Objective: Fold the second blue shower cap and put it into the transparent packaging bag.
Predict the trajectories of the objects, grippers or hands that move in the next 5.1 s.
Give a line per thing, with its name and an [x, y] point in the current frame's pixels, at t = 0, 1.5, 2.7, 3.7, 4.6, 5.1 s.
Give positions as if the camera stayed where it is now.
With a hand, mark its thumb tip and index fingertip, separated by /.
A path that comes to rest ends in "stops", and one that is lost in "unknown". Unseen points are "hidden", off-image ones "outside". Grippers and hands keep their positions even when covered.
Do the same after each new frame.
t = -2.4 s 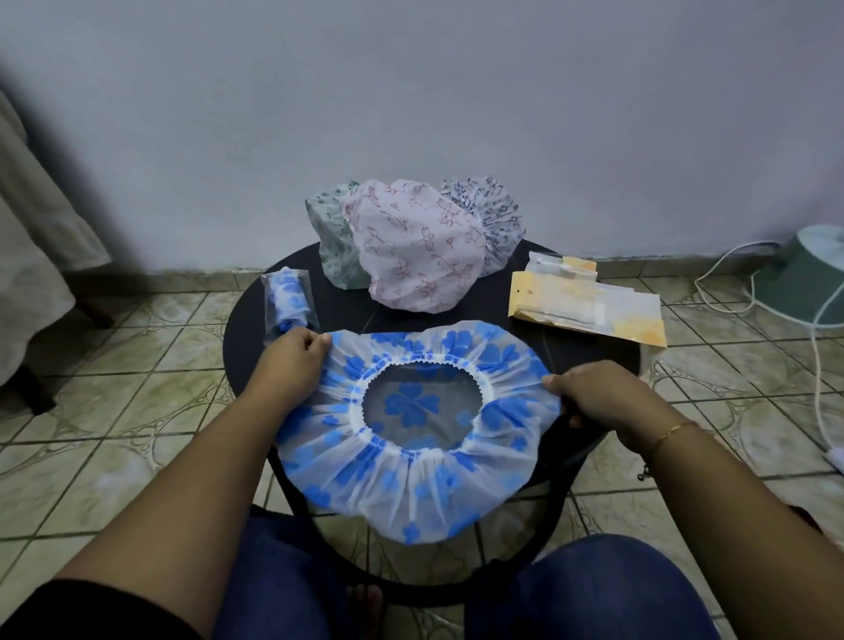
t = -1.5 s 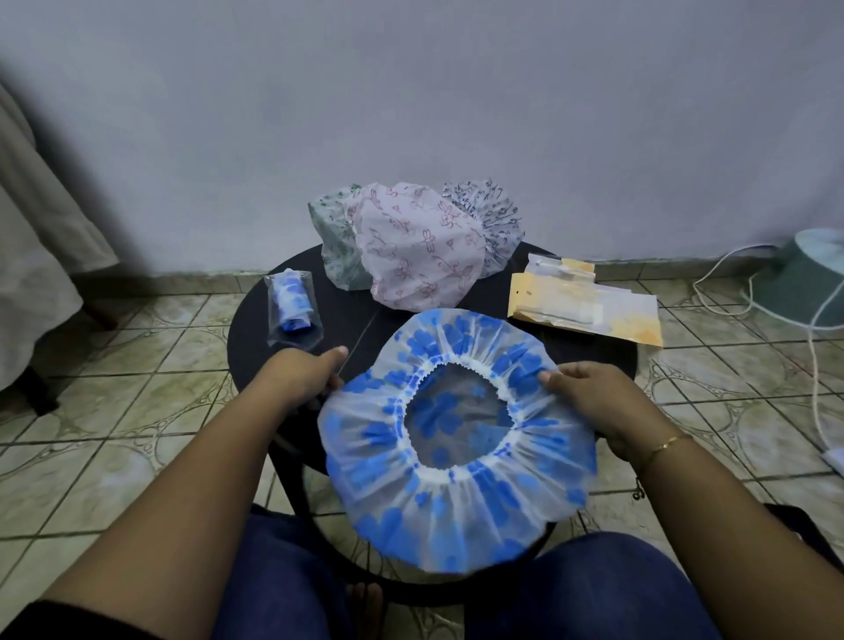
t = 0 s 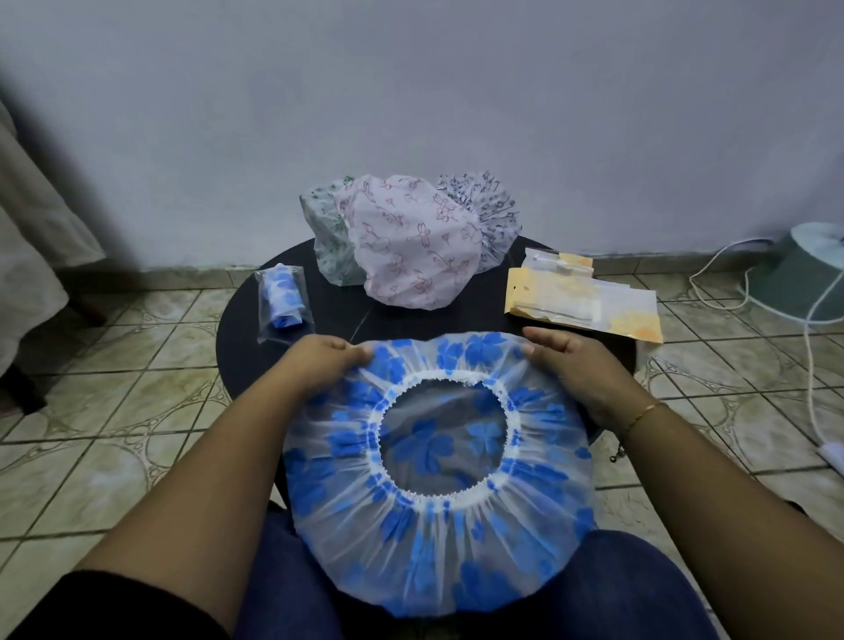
blue floral shower cap: [439, 468] [442, 449] [443, 428] [441, 374] stops
left hand: [376, 348]/[361, 372] [399, 343]/[399, 321] [326, 493]/[350, 442] [321, 365]/[304, 410] [351, 327]/[332, 357] [380, 339]/[352, 352]
right hand: [523, 346]/[520, 330] [537, 369]/[520, 350] [568, 471]/[538, 437] [534, 361]/[555, 384] [521, 325]/[548, 366] [518, 347]/[540, 362]

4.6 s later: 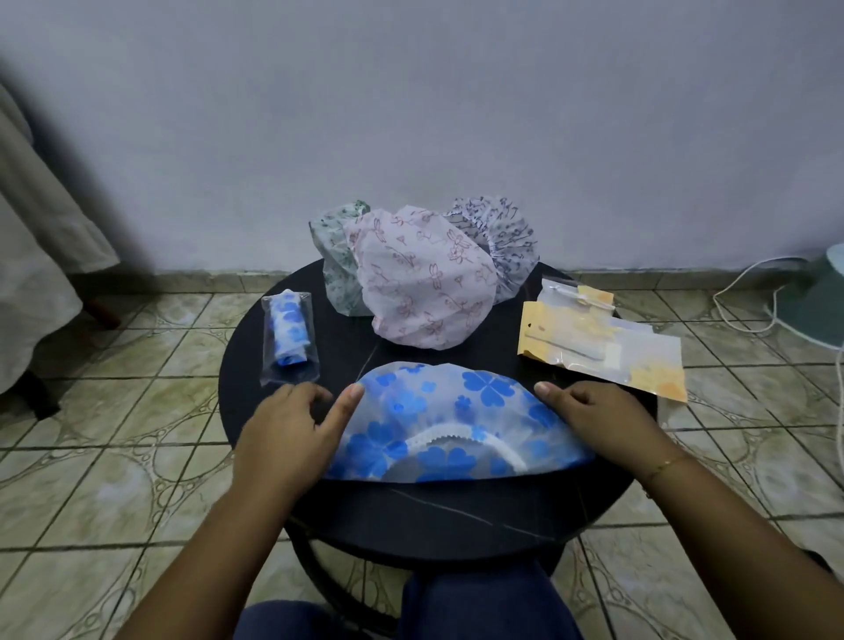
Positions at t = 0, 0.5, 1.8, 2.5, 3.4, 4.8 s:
blue floral shower cap: [451, 425] [447, 423] [437, 421] [440, 421] [466, 443] [469, 424]
left hand: [355, 385]/[335, 407] [386, 386]/[356, 397] [410, 420]/[408, 378] [373, 429]/[363, 390] [446, 456]/[457, 404] [485, 494]/[470, 498]
right hand: [535, 380]/[562, 423] [530, 400]/[553, 417] [458, 418]/[466, 382] [510, 412]/[523, 384] [437, 379]/[453, 355] [508, 481]/[510, 487]

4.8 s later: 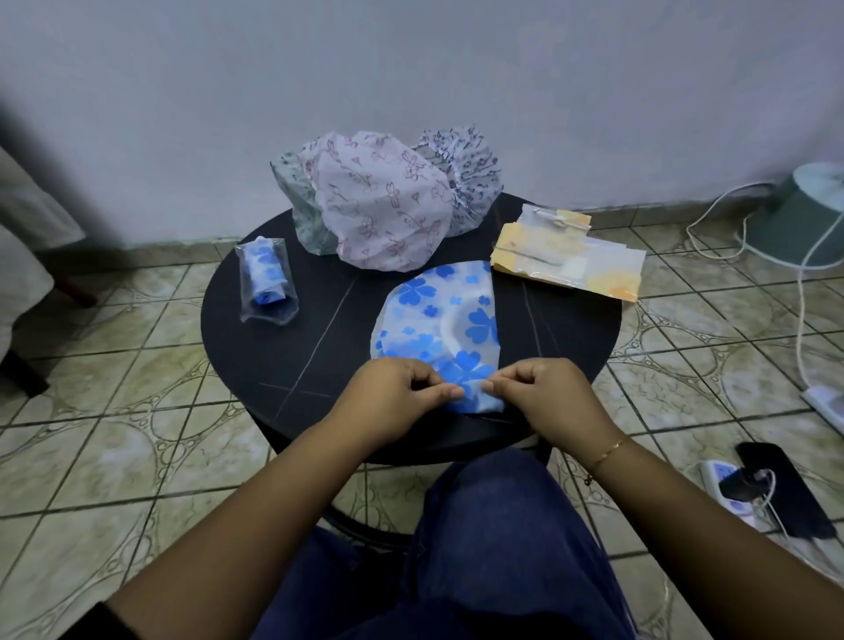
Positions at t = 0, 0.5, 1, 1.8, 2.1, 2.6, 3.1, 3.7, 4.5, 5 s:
left hand: [460, 391]/[447, 398] [456, 382]/[446, 384] [454, 379]/[446, 377] [447, 388]/[446, 388] [452, 386]/[441, 402] [446, 370]/[414, 383] [439, 376]/[439, 377] [449, 391]/[447, 381] [443, 379]/[427, 382] [442, 363]/[415, 381]
right hand: [481, 380]/[484, 386] [512, 366]/[507, 356] [474, 414]/[475, 390] [485, 406]/[482, 370] [493, 388]/[485, 379] [491, 361]/[492, 368] [499, 369]/[491, 358] [490, 393]/[486, 372] [487, 354]/[490, 352] [485, 356]/[496, 366]

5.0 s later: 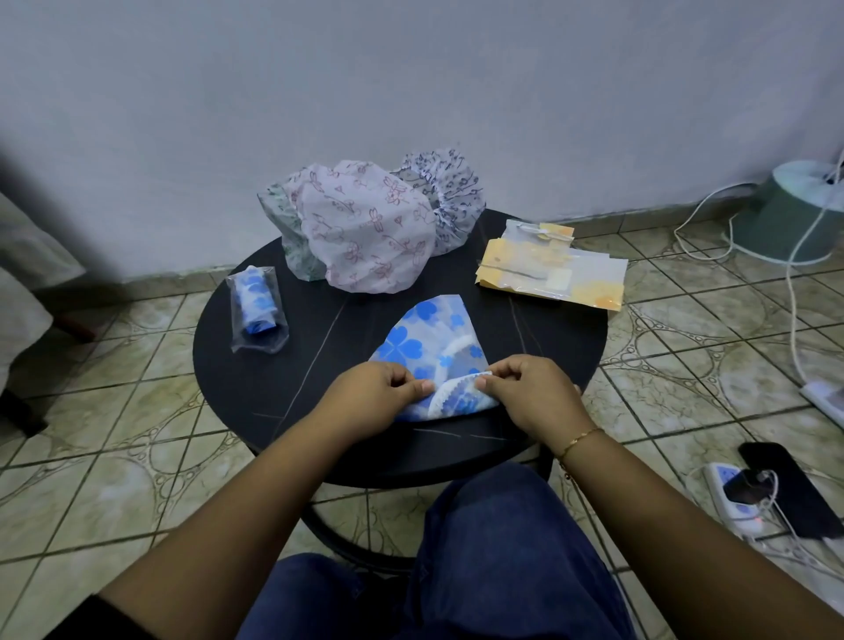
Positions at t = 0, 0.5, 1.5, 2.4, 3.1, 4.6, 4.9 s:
blue floral shower cap: [435, 359] [442, 360] [450, 366] [454, 361] [457, 368] [433, 348] [419, 350]
left hand: [431, 382]/[406, 401] [437, 383]/[416, 388] [428, 376]/[398, 387] [427, 380]/[445, 369] [443, 375]/[438, 385] [436, 368]/[435, 316] [440, 369]/[437, 318]
right hand: [474, 373]/[485, 382] [482, 378]/[477, 359] [484, 374]/[489, 394] [487, 370]/[486, 365] [481, 368]/[498, 393] [468, 319]/[478, 307] [428, 356]/[433, 318]

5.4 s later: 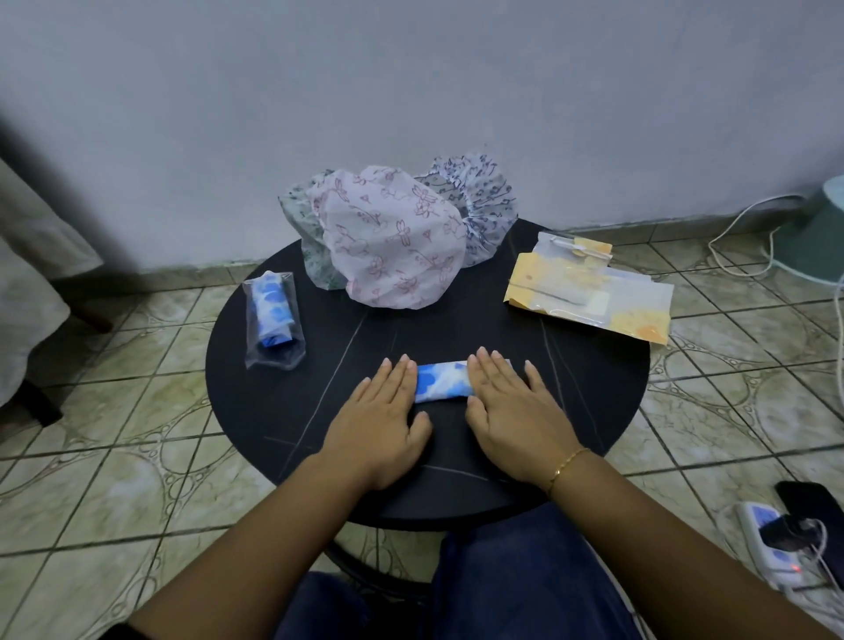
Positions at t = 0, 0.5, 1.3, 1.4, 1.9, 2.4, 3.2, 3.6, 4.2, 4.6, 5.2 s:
blue floral shower cap: [443, 380] [454, 391] [483, 383] [495, 370] [584, 326] [591, 328] [544, 363] [520, 357] [554, 453] [537, 453] [505, 431]
transparent packaging bag: [559, 284] [559, 284] [559, 284] [559, 284] [559, 284] [561, 284] [491, 376] [467, 367] [476, 363] stops
left hand: [423, 406]/[410, 354] [411, 413]/[415, 404] [491, 393]/[486, 388] [507, 384]/[497, 377] [531, 304]/[533, 297] [517, 302]/[523, 284] [465, 424]/[459, 417] [476, 452]/[476, 445] [494, 433]/[492, 382] [495, 436]/[487, 373] [495, 452]/[479, 393]
right hand: [472, 392]/[469, 349] [494, 407]/[488, 394] [488, 403]/[497, 380] [502, 395]/[509, 371] [577, 350]/[597, 344] [583, 350]/[603, 347] [552, 365]/[559, 361] [527, 363]/[533, 359] [586, 442]/[572, 449] [555, 434]/[553, 442] [503, 505]/[503, 435]

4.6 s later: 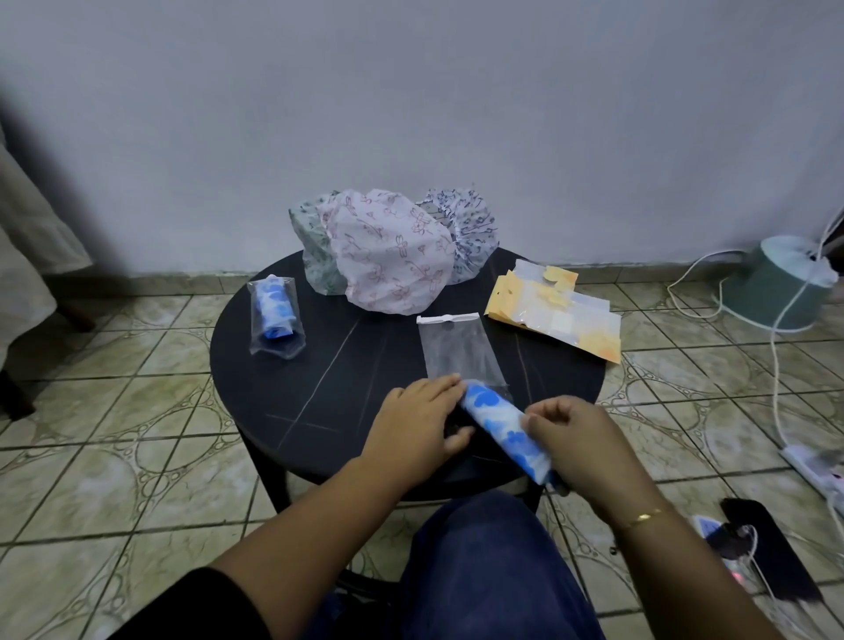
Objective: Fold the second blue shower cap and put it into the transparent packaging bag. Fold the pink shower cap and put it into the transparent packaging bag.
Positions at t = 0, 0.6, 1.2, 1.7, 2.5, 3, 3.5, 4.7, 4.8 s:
blue floral shower cap: [506, 430] [481, 407] [462, 365] [462, 360] [469, 364] [397, 373] [317, 316] [285, 280] [284, 277]
transparent packaging bag: [462, 362] [456, 360] [453, 365] [453, 365] [458, 372] [391, 386] [315, 331] [286, 288] [285, 284]
left hand: [472, 421]/[466, 367] [471, 432]/[459, 386] [469, 433]/[458, 390] [469, 431]/[462, 394] [471, 420]/[447, 368] [354, 363]/[362, 362] [295, 341]/[283, 308] [306, 310]/[307, 292] [307, 310]/[310, 295]
right hand: [522, 415]/[520, 421] [476, 470]/[479, 409] [473, 426]/[472, 408] [489, 413]/[480, 399] [491, 411]/[493, 404] [425, 417]/[423, 409] [347, 346]/[342, 338] [332, 254]/[368, 208] [347, 243]/[365, 216]

